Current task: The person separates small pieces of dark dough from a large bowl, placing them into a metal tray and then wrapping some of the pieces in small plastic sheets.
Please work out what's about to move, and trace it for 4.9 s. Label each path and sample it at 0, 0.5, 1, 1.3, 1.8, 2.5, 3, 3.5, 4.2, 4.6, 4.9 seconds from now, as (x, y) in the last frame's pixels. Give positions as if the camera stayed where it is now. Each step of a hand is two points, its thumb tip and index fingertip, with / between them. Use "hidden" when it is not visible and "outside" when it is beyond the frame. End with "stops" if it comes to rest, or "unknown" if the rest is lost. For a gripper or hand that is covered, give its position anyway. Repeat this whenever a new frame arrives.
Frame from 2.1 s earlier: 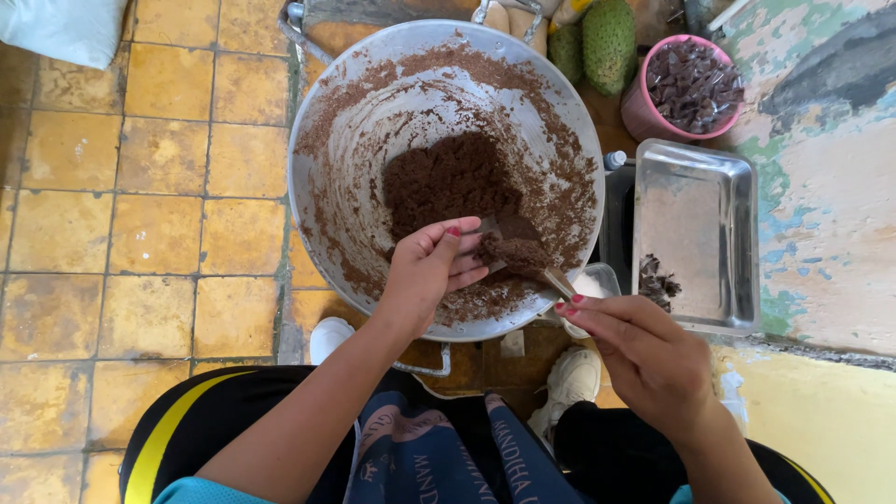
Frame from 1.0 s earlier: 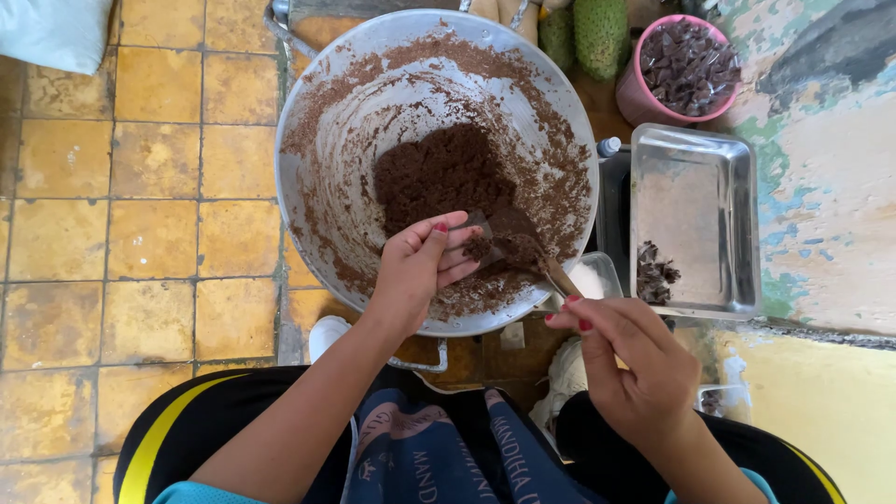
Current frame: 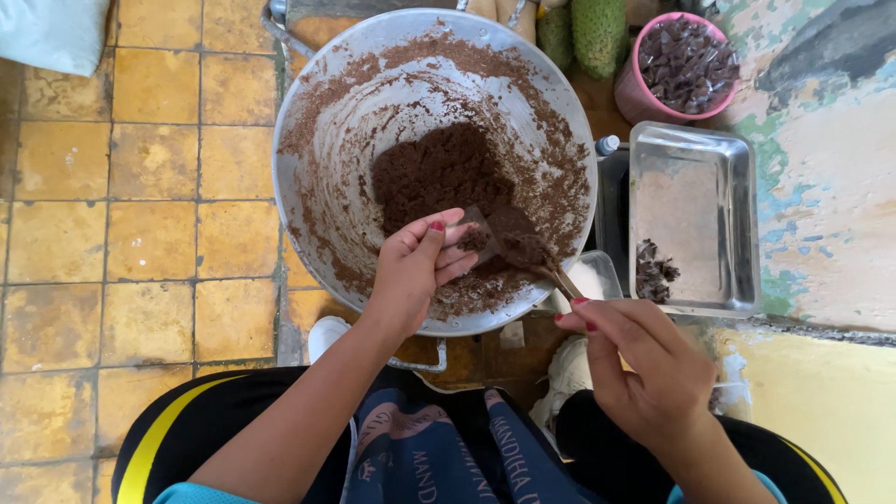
metal spoon: (550, 272) (551, 265) (540, 273) (513, 280) (529, 302) (533, 280) (546, 282) (557, 290) (557, 300) stops
clear plastic wrapper with dark dough piece: (475, 239) (480, 247) (477, 243) (479, 248) (474, 245) (479, 255) (486, 260) (485, 261) (485, 261) (489, 264) (491, 267)
left hand: (435, 222)/(459, 215) (444, 231)/(467, 223) (441, 229)/(464, 222) (446, 235)/(467, 227) (438, 230)/(460, 221) (458, 241)/(481, 238) (459, 241)/(481, 238) (457, 242)/(479, 238) (460, 245)/(485, 244) stops
right hand: (594, 314)/(582, 298) (574, 317)/(565, 294) (574, 319)/(564, 299) (539, 338)/(529, 315) (568, 354)/(554, 326) (560, 331)/(547, 306) (584, 306)/(574, 291) (591, 306)/(580, 292) (591, 309)/(575, 296) stops

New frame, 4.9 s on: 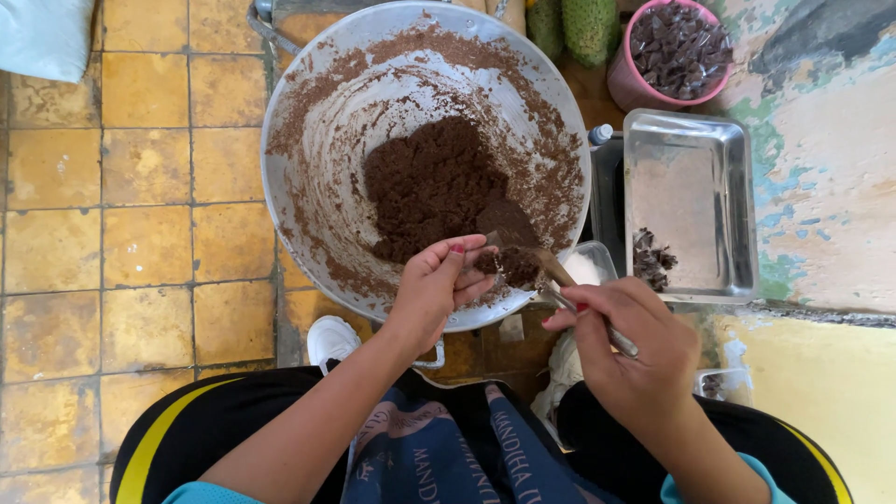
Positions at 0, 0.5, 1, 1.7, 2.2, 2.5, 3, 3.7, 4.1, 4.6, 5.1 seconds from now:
metal spoon: (556, 295) (561, 286) (571, 290) (568, 302) (563, 301) (549, 290) (544, 281) (533, 291) (520, 275) (513, 350) (513, 350)
clear plastic wrapper with dark dough piece: (486, 262) (488, 264) (483, 267) (483, 266) (481, 267) (483, 270) (481, 273) (478, 276) (481, 267) (509, 304) (566, 330)
left hand: (458, 245)/(481, 241) (460, 246)/(484, 244) (457, 243)/(484, 241) (458, 244)/(484, 240) (457, 246)/(481, 244) (462, 245)/(487, 243) (462, 248)/(486, 246) (460, 245)/(486, 243) (466, 276)/(472, 229) (486, 316)/(512, 257) (539, 340)/(572, 292)
right hand: (590, 301)/(575, 292) (587, 294)/(575, 283) (595, 302)/(583, 291) (599, 303)/(585, 297) (594, 301)/(578, 294) (577, 309)/(562, 300) (570, 316)/(553, 300) (571, 315)/(554, 302) (555, 274)/(537, 271) (564, 337)/(570, 306) (600, 356)/(604, 347)

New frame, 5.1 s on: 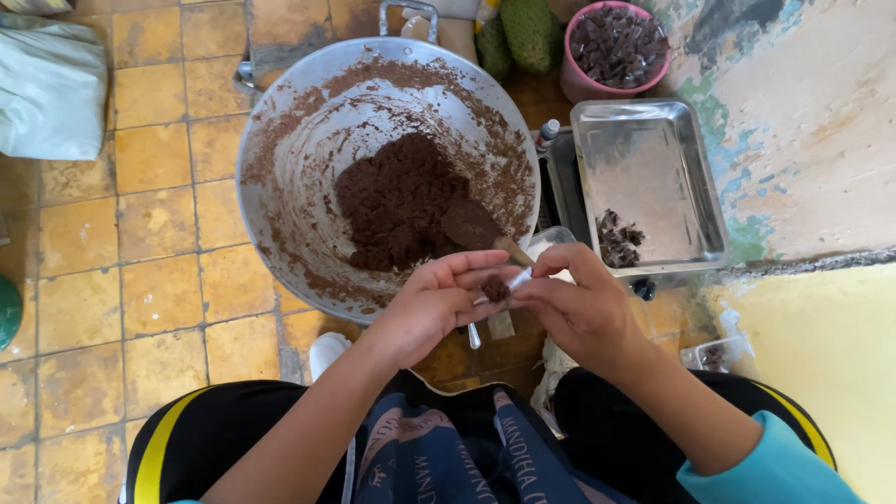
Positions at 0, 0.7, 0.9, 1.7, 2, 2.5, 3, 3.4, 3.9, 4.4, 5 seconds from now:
clear plastic wrapper with dark dough piece: (496, 288) (486, 256) (486, 257) (484, 264) (485, 269) (484, 275) (500, 259) (495, 262) (500, 267) (497, 291) (495, 275)
left hand: (479, 304)/(505, 258) (495, 275)/(501, 227) (487, 280)/(499, 233) (488, 278)/(495, 230) (487, 285)/(496, 233) (486, 290)/(485, 220) (483, 274)/(491, 254) (482, 270)/(489, 263) (481, 270)/(489, 262) (484, 297)/(494, 283) (482, 288)/(490, 276)
right hand: (523, 304)/(520, 293) (502, 265)/(509, 254) (500, 265)/(508, 255) (494, 267)/(493, 249) (498, 269)/(495, 255) (504, 269)/(504, 266) (513, 256)/(514, 255) (509, 260)/(512, 256) (506, 261)/(509, 258) (499, 280)/(506, 277) (500, 276)/(503, 272)

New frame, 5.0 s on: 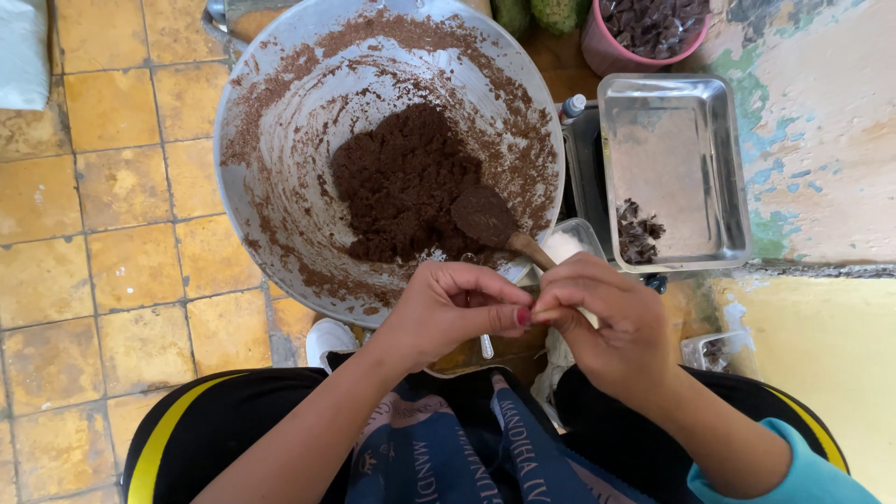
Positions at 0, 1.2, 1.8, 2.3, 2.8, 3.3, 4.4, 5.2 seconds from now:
clear plastic wrapper with dark dough piece: (532, 308) (513, 279) (521, 286) (525, 286) (525, 285) (521, 282) (530, 277) (561, 270)
left hand: (515, 319)/(524, 304) (491, 272)/(505, 264) (499, 288)/(503, 270) (503, 292)/(509, 275) (505, 294)/(512, 281) (506, 291)/(512, 278) (515, 286)/(518, 267) (553, 282)/(558, 262)
right hand: (540, 313)/(546, 309) (533, 310)/(524, 273) (540, 301)/(532, 277) (540, 297)/(535, 276) (538, 300)/(536, 281) (531, 293)/(530, 275) (554, 296)/(546, 265) (577, 282)/(576, 269)

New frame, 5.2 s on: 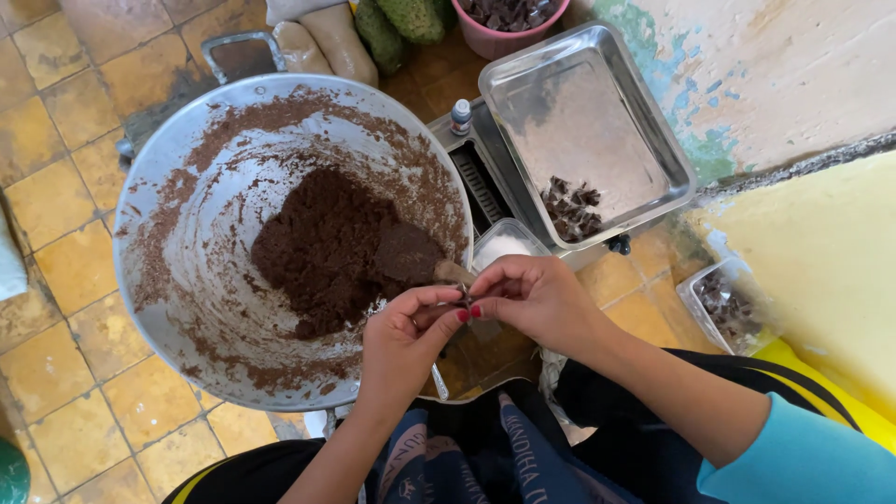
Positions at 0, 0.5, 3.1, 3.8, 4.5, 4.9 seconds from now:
clear plastic wrapper with dark dough piece: (465, 300) (489, 301) (560, 187) (554, 201) stops
small empty clear plastic sheet: hidden hidden hidden (500, 259) (506, 254) (436, 350)
left hand: (457, 317)/(458, 293) (481, 320)/(480, 295) unknown
right hand: (480, 308)/(475, 296) (503, 317)/(497, 293) (564, 182)/(552, 179) (508, 282)/(498, 262) (511, 235)/(505, 247) (454, 352)/(463, 366)

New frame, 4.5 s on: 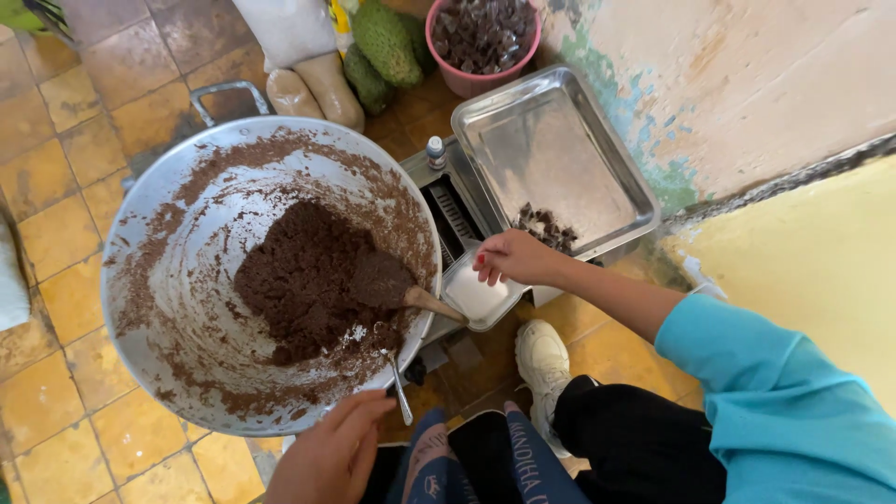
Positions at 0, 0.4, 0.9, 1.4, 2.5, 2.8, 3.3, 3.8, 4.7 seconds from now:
metal spoon: (398, 384) (398, 384) (398, 384) (370, 330) (365, 327) (375, 327) (374, 329) (373, 330) (367, 340)
small empty clear plastic sheet: (479, 274) (392, 364) (238, 326) (197, 360) (207, 353) (229, 345) (236, 342) (223, 348) (228, 351)
left hand: (374, 434)/(388, 405) (391, 392)/(374, 347) (224, 327)/(232, 324) (179, 370)/(183, 351) (189, 365)/(199, 351) (209, 359)/(221, 346) (216, 355)/(228, 342) (207, 360)/(219, 348) (211, 363)/(220, 351)
right hand: (483, 257)/(479, 268) (412, 367)/(421, 381) (432, 386)/(394, 380) (386, 327)/(381, 329) (362, 323)/(354, 317) (374, 320)/(366, 319) (355, 325)/(340, 323) (375, 322)/(367, 317) (373, 334)/(363, 329)

